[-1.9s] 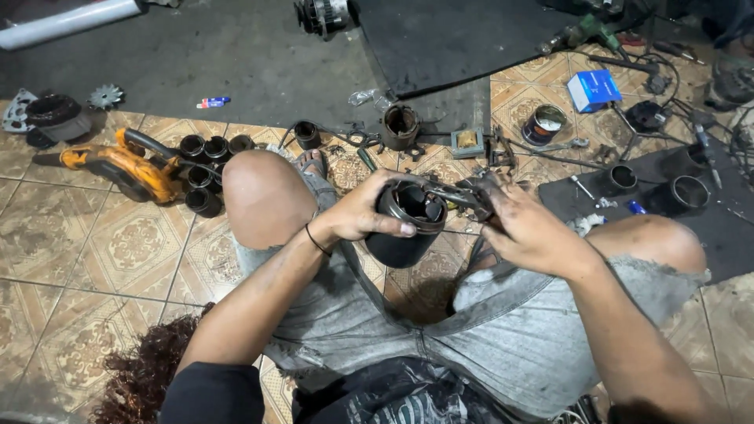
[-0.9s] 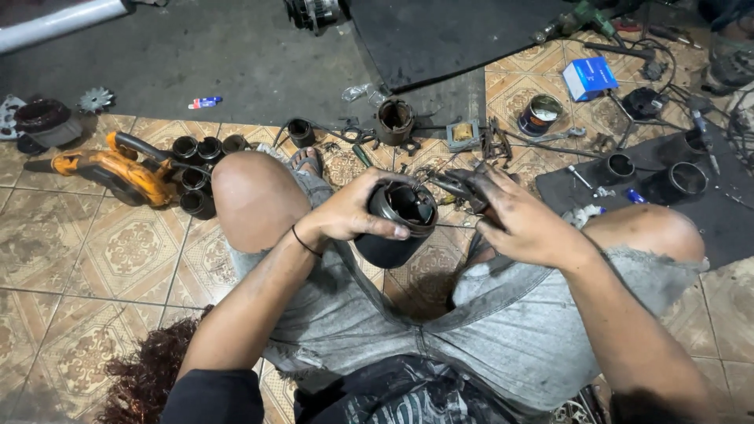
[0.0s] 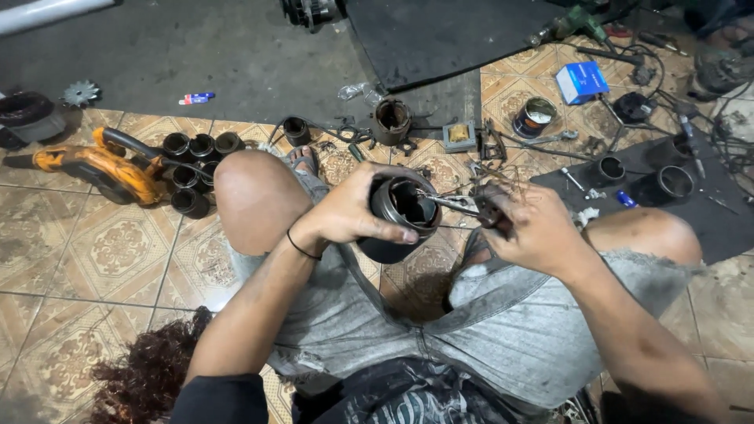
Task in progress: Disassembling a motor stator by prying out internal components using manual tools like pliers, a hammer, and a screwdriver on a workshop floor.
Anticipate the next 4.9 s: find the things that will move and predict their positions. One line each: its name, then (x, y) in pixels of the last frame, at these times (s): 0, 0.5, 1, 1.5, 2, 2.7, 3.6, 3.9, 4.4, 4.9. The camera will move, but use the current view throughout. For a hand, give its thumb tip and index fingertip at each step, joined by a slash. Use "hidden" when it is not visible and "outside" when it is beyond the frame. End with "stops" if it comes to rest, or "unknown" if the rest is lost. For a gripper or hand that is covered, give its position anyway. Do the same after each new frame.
black cylindrical stator housing: (399, 218) (404, 209) (422, 218) (385, 216) (355, 225) (396, 198) (425, 184) (431, 187) (423, 179) (398, 138)
long-nose pliers with dark red handles: (474, 207) (494, 208) (508, 211) (551, 197) (482, 236) (475, 215) (492, 207) (499, 209) (479, 213) (430, 203)
left hand: (415, 243)/(426, 200) (424, 246)/(432, 196) (427, 266)/(433, 183) (408, 246)/(382, 168) (378, 281)/(363, 174) (409, 240)/(368, 137) (461, 229)/(436, 135) (460, 235)/(443, 143) (456, 206)/(440, 137) (387, 104)/(399, 105)
right hand: (489, 230)/(493, 203) (491, 229)/(495, 199) (532, 222)/(508, 188) (585, 237)/(544, 179) (478, 264)/(455, 245) (433, 236)/(444, 223) (446, 212)/(459, 212) (461, 214)/(457, 210) (452, 227)/(451, 222) (414, 204)/(425, 217)

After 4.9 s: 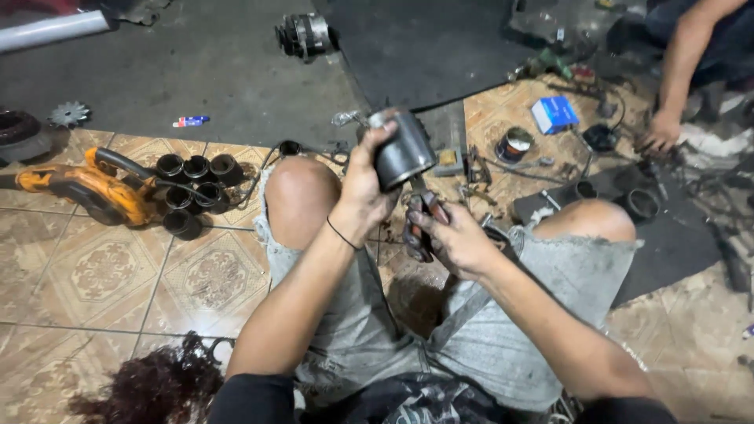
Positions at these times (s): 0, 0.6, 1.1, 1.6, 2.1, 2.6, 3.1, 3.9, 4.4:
black cylindrical stator housing: (399, 148) (380, 144) (372, 135) (379, 166) (401, 214) (406, 222) (404, 245) (397, 229) (411, 237)
long-nose pliers with dark red handles: (424, 210) (402, 199) (401, 191) (455, 225) (475, 221) (470, 222) (492, 244) (508, 270) (449, 260)
left hand: (392, 117)/(399, 119) (368, 116)/(373, 108) (354, 108)/(362, 102) (408, 190)/(382, 136) (415, 236)/(410, 175) (403, 248)/(415, 184) (401, 284)/(426, 210) (416, 268)/(420, 195) (418, 294)/(426, 204)
right hand: (410, 210)/(420, 223) (401, 214)/(397, 220) (403, 210)/(398, 216) (470, 249)/(459, 242) (515, 235)/(494, 232) (504, 232)/(495, 222) (527, 269)/(531, 231) (533, 293)/(518, 294) (426, 279)/(418, 259)

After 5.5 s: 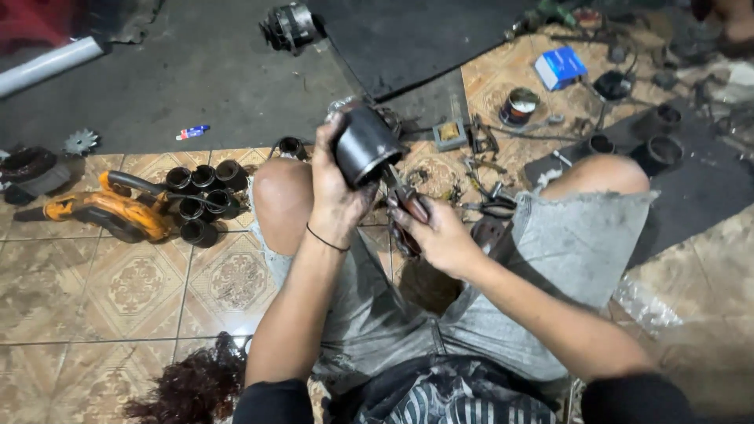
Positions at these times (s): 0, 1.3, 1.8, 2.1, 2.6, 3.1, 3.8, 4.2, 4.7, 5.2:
black cylindrical stator housing: (365, 144) (375, 149) (373, 148) (365, 146) (367, 143) (356, 134) (368, 152) (321, 132) (355, 159) (353, 152)
long-nose pliers with dark red handles: (404, 200) (391, 195) (385, 204) (389, 202) (393, 202) (403, 222) (406, 204) (382, 239) (431, 219) (396, 201)
left hand: (337, 109)/(353, 112) (362, 117)/(365, 122) (360, 117)/(361, 117) (349, 117)/(351, 119) (348, 116)/(358, 111) (332, 106)/(342, 99) (357, 134)/(357, 110) (296, 108)/(299, 98) (328, 132)/(337, 128) (331, 127)/(341, 132)
right hand: (395, 217)/(403, 225) (391, 223)/(388, 221) (393, 214)/(386, 215) (389, 211)/(386, 218) (388, 213)/(386, 223) (403, 233)/(406, 241) (400, 215)/(403, 228) (380, 253)/(383, 263) (444, 247)/(442, 244) (412, 218)/(400, 209)

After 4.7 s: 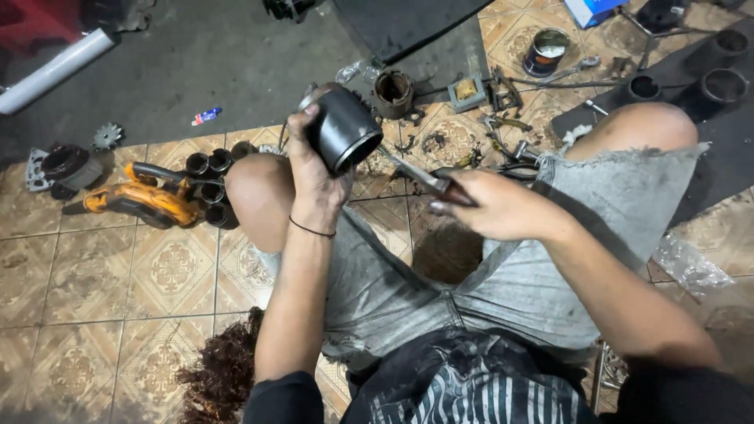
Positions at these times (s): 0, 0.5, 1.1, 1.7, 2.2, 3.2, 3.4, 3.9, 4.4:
black cylindrical stator housing: (344, 128) (343, 120) (318, 118) (319, 116) (346, 123) (324, 119) (326, 117) (297, 109) (318, 119)
long-nose pliers with dark red handles: (436, 185) (398, 168) (408, 184) (486, 169) (391, 163) (435, 159) (405, 162) (412, 194) (434, 154)
left hand: (308, 102)/(323, 95) (313, 95)/(330, 99) (277, 89)/(309, 98) (286, 105)/(303, 92) (312, 100)/(333, 99) (297, 99)/(309, 85) (300, 100)/(311, 88) (250, 89)/(275, 83) (287, 100)/(301, 81)
right hand: (452, 214)/(450, 210) (415, 186)/(404, 176) (417, 206)/(406, 186) (499, 193)/(487, 189) (403, 173)/(399, 174) (450, 179)/(443, 166) (423, 180)/(420, 166) (417, 220)/(413, 198) (452, 177)/(445, 156)

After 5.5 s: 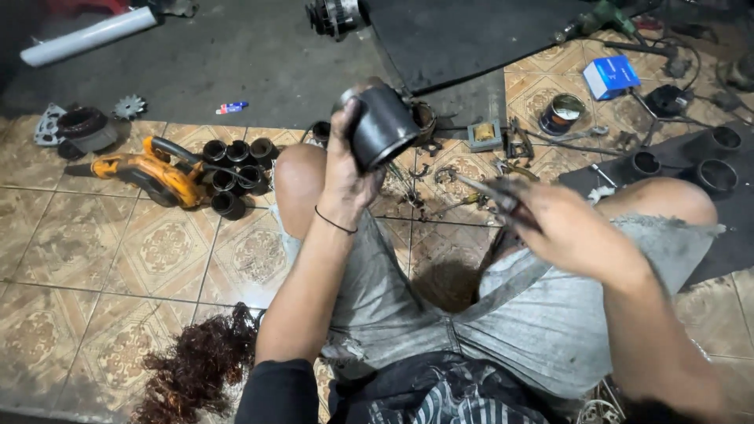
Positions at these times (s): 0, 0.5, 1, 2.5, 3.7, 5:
black cylindrical stator housing: (379, 125) (395, 134) (405, 136) (415, 194) (433, 180) (439, 211)
long-nose pliers with dark red handles: (502, 198) (448, 183) (450, 194) (497, 240) (540, 257) (585, 210)
left hand: (354, 107)/(373, 89) (372, 112)/(384, 109) (380, 113)/(391, 117) (440, 196)/(427, 170) (437, 191)/(441, 143) (435, 239)/(451, 174)
right hand: (511, 217)/(502, 208) (479, 198)/(462, 177) (481, 202)/(471, 198) (544, 270)/(529, 269) (557, 279)/(548, 281) (626, 233)/(617, 225)

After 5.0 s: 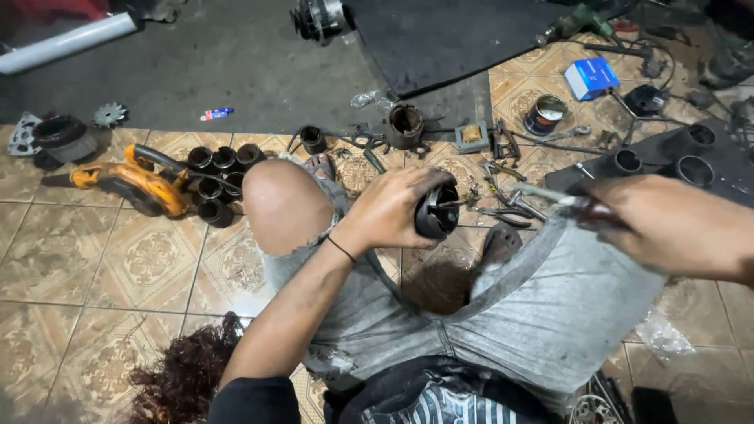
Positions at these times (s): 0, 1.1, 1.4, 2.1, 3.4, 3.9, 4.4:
black cylindrical stator housing: (434, 207) (428, 208) (427, 217) (419, 290) (409, 247) (404, 261) (408, 284)
long-nose pliers with dark red handles: (571, 204) (487, 207) (486, 220) (518, 275) (482, 225) (473, 243) (496, 272)
left hand: (430, 235)/(445, 171) (438, 243)/(440, 191) (433, 253)/(428, 206) (408, 320)/(423, 278) (412, 277)/(427, 241) (407, 289)/(419, 260) (406, 313)/(434, 265)
right hand: (610, 224)/(601, 217) (503, 227)/(504, 193) (490, 248)/(502, 243) (548, 283)/(538, 253) (485, 255)/(486, 221) (476, 261)/(476, 245) (504, 283)/(507, 250)

